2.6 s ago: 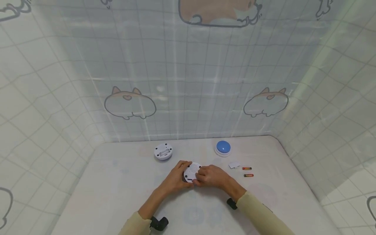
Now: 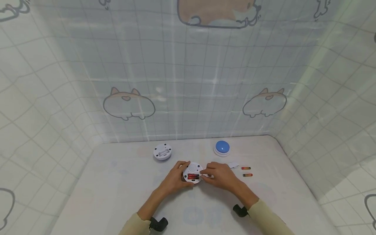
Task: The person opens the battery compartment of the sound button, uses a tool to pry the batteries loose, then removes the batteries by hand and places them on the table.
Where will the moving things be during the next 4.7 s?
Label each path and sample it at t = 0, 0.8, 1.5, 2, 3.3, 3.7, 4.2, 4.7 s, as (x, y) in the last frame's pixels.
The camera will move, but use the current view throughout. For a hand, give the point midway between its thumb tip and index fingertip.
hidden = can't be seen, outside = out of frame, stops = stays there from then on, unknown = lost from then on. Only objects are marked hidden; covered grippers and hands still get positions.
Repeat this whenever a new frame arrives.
white battery cover: (205, 175) (220, 175) (232, 175) (232, 174) (228, 171) (228, 171) hidden hidden
yellow-handled pry tool: hidden (220, 180) (220, 180) (220, 180) (220, 180) (219, 178) (219, 175) (216, 172)
right hand: (196, 178) (223, 180) (231, 181) (231, 180) (222, 181) (220, 184) (222, 181) (218, 177)

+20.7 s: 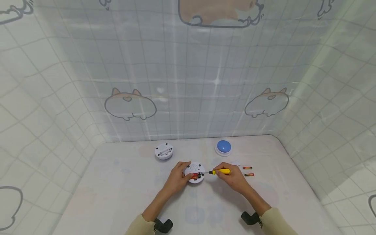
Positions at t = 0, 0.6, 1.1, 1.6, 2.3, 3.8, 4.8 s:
yellow-handled pry tool: (216, 172) (218, 173) (225, 177) (224, 179) (222, 182) (222, 185) (222, 185)
right hand: (210, 173) (212, 174) (220, 180) (223, 183) (221, 186) (219, 183) (194, 177)

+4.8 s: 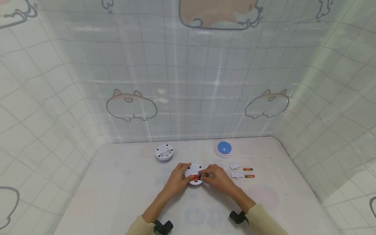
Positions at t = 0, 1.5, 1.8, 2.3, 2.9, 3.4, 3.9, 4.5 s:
red and black battery: (197, 176) (225, 178) (236, 183) (250, 185) (253, 186) (255, 193) stops
right hand: (195, 177) (223, 180) (235, 185) (250, 187) (252, 186) (247, 184) (230, 183) (197, 181)

